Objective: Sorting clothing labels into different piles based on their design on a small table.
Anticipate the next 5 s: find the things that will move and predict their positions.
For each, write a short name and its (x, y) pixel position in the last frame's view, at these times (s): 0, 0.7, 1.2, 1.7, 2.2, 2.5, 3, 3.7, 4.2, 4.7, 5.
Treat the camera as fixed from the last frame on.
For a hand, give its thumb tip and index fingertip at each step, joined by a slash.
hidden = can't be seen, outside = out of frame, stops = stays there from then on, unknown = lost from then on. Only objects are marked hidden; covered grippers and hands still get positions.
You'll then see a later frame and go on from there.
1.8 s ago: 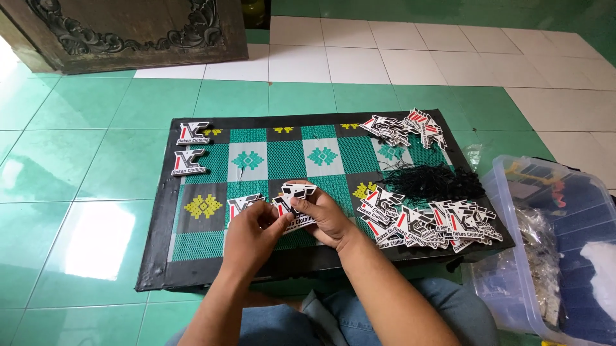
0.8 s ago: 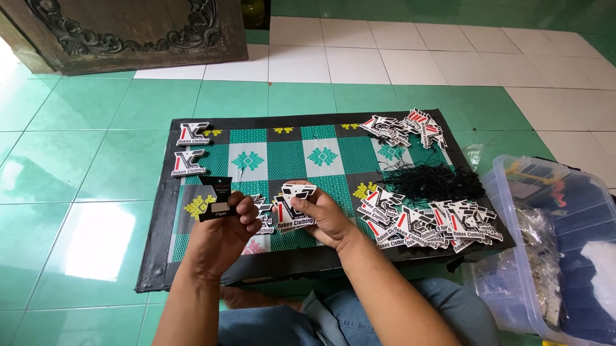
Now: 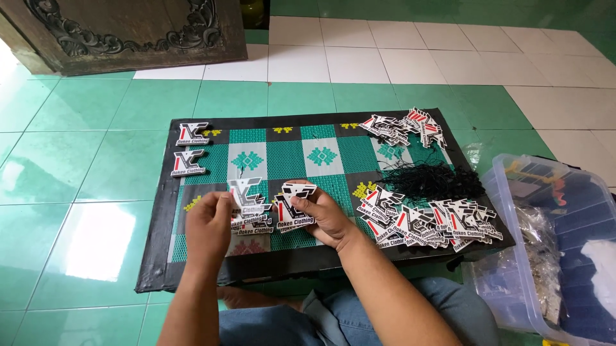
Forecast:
white logo label with black back: hidden (291, 209) (274, 202) (241, 194) (252, 208) hidden hidden hidden hidden hidden hidden
white logo label with black back: hidden hidden hidden hidden hidden (291, 210) (283, 207) (224, 203) (252, 211) hidden hidden
white logo label with black back: hidden hidden hidden hidden hidden hidden hidden hidden hidden (285, 208) (249, 199)
left hand: (226, 196)/(238, 205) (290, 217)/(280, 218) (259, 205)/(256, 193) (248, 201)/(247, 188) (237, 200)/(226, 193) (294, 218)/(279, 219) (275, 209)/(270, 210) (231, 198)/(233, 201) (249, 199)/(239, 199) (275, 210)/(276, 218) (233, 196)/(249, 208)

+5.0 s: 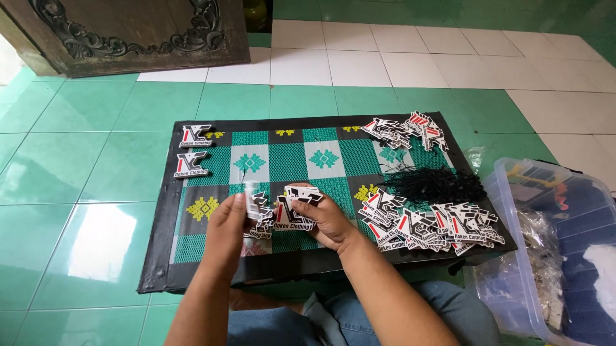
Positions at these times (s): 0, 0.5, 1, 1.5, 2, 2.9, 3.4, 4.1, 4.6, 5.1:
white logo label with black back: (252, 200) (237, 194) (247, 214) hidden hidden hidden hidden hidden hidden hidden
left hand: (237, 197)/(252, 209) (222, 190)/(236, 203) (252, 237)/(236, 187) (257, 236)/(242, 196) (258, 244)/(243, 211) (251, 227)/(251, 208) (270, 223)/(274, 204) (268, 229)/(271, 212) (267, 216)/(269, 206) (265, 212)/(257, 200)

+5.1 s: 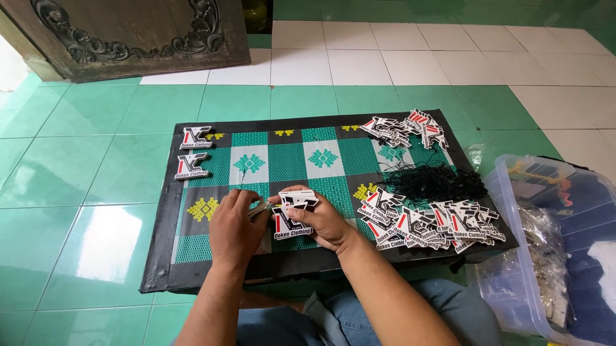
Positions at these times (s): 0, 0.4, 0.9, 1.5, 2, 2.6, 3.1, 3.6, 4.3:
small stack of white logo clothing labels: (258, 209) (258, 208) (249, 207) (253, 208) (250, 205) (186, 199) stops
left hand: (264, 212)/(256, 200) (266, 213)/(258, 204) (261, 217)/(257, 204) (257, 220)/(260, 199) (253, 217)/(252, 206) (184, 200)/(183, 189) (185, 198)/(177, 183) (185, 196)/(182, 186) (186, 195)/(172, 183)

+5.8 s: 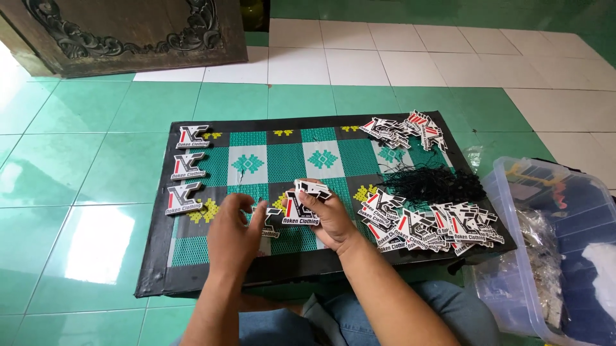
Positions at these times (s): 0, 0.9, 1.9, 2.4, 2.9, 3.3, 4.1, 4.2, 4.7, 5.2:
white logo label with black back: hidden hidden (294, 211) (292, 210) (265, 205) (255, 210) hidden hidden hidden hidden
white logo label with black back: hidden hidden hidden hidden hidden hidden (289, 210) (288, 210) (239, 202) (251, 202)
left hand: (265, 206)/(251, 206) (243, 204)/(242, 204) (292, 218)/(279, 214) (289, 216)/(279, 217) (248, 199)/(261, 209) (237, 201)/(252, 210) (278, 211)/(277, 217) (276, 210)/(276, 219) (247, 203)/(253, 185) (238, 203)/(239, 194)

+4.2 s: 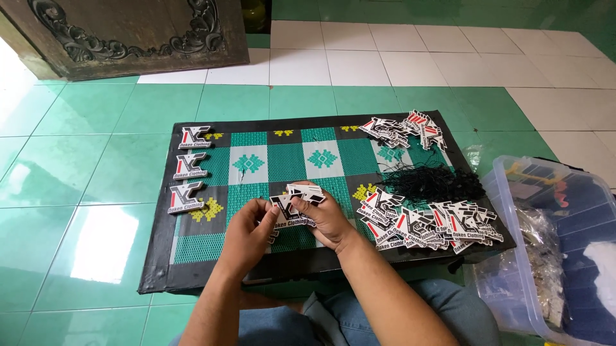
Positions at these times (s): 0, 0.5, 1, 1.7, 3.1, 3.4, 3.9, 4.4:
white logo label with black back: (287, 210) (238, 203) (251, 203) hidden hidden hidden hidden hidden
white logo label with black back: hidden hidden hidden (297, 208) (251, 208) hidden hidden hidden
white logo label with black back: hidden hidden hidden hidden hidden hidden (294, 209) (277, 204)
left hand: (275, 211)/(275, 219) (246, 203)/(252, 186) (237, 204)/(238, 195) (292, 216)/(281, 217) (233, 204)/(231, 211) (279, 214)/(266, 212) (284, 214)/(277, 219) (259, 207)/(266, 213)

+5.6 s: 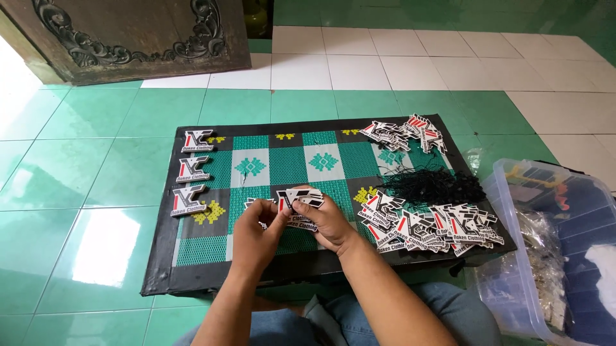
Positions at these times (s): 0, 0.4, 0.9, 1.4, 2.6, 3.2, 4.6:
white logo label with black back: (295, 207) (285, 206) (229, 203) (262, 214) hidden hidden hidden
white logo label with black back: hidden hidden hidden hidden (226, 203) (263, 212) hidden
left hand: (288, 213)/(279, 215) (270, 207)/(276, 213) (220, 197)/(229, 210) (245, 208)/(237, 210) (238, 202)/(238, 207) (247, 206)/(239, 207) (222, 201)/(229, 219)

